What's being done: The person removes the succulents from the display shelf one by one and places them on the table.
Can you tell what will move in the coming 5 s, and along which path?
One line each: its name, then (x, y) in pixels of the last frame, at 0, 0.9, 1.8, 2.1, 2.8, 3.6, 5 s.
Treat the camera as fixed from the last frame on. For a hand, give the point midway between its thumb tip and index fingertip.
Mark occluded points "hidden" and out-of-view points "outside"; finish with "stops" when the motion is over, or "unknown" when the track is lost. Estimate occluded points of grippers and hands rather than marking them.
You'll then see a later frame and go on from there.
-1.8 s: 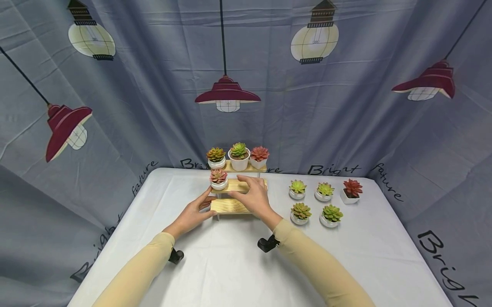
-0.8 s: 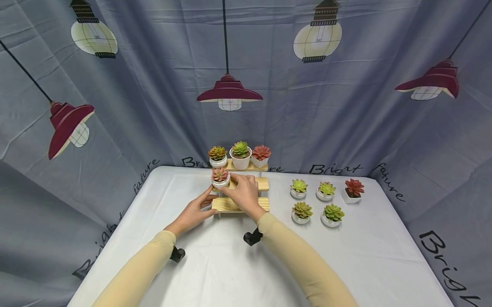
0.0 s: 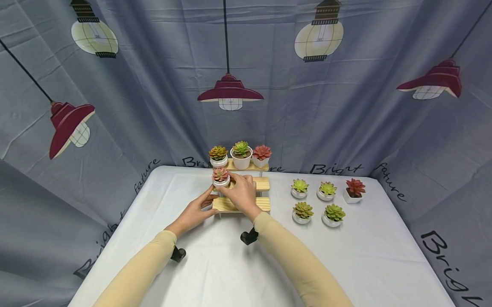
pink succulent in round white pot: (221, 177) (221, 178) (235, 180) (248, 183) (286, 185) (343, 189) (367, 217)
right hand: (227, 180) (226, 180) (241, 183) (254, 186) (294, 188) (351, 192) (378, 221)

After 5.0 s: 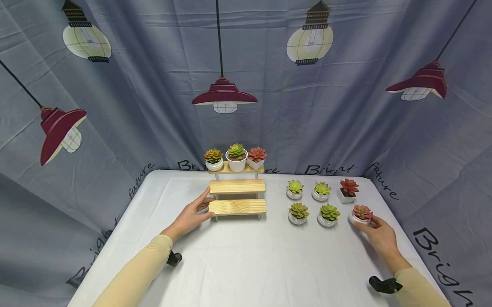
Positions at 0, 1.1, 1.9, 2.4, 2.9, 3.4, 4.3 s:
right hand: (371, 219) (369, 223) (374, 219) (376, 200) (339, 183) (310, 173) (286, 166)

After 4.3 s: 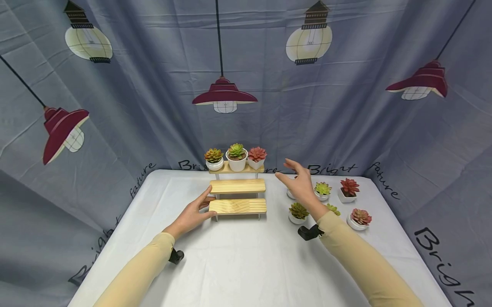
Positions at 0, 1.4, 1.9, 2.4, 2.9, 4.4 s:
right hand: (286, 166) (265, 161) (263, 161) (263, 161) (263, 161) (271, 159)

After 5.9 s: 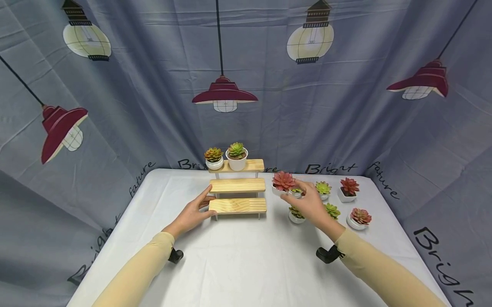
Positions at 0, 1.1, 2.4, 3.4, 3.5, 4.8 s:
red succulent in small white pot: (283, 183) (295, 229) (302, 241) (303, 241) (303, 241) (299, 242)
right hand: (292, 187) (304, 233) (310, 244) (314, 243) (314, 242) (293, 193)

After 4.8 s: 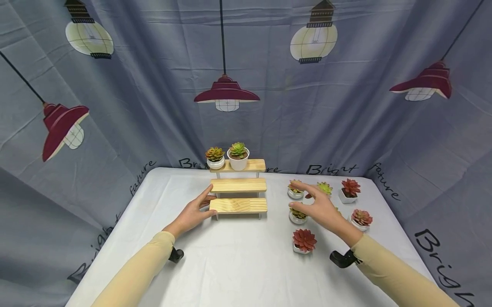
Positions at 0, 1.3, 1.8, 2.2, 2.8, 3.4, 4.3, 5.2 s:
green succulent in large white pot: (238, 156) (238, 156) (238, 155) (238, 155) (238, 155) (238, 155) (242, 153) (264, 158)
right hand: (295, 193) (252, 159) (248, 159) (245, 159) (245, 160) (244, 160) (249, 158) (270, 163)

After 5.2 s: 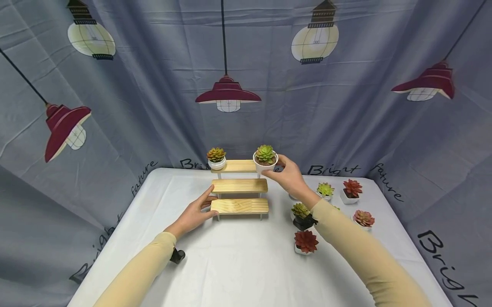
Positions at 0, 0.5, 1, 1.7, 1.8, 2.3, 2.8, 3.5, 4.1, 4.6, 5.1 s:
green succulent in large white pot: (265, 159) (277, 166) (295, 177) (324, 200) (327, 205) (338, 222) (339, 237) (338, 242) stops
right hand: (271, 164) (283, 172) (301, 181) (331, 205) (334, 208) (345, 228) (346, 243) (346, 248) (346, 248) (348, 248) (369, 238)

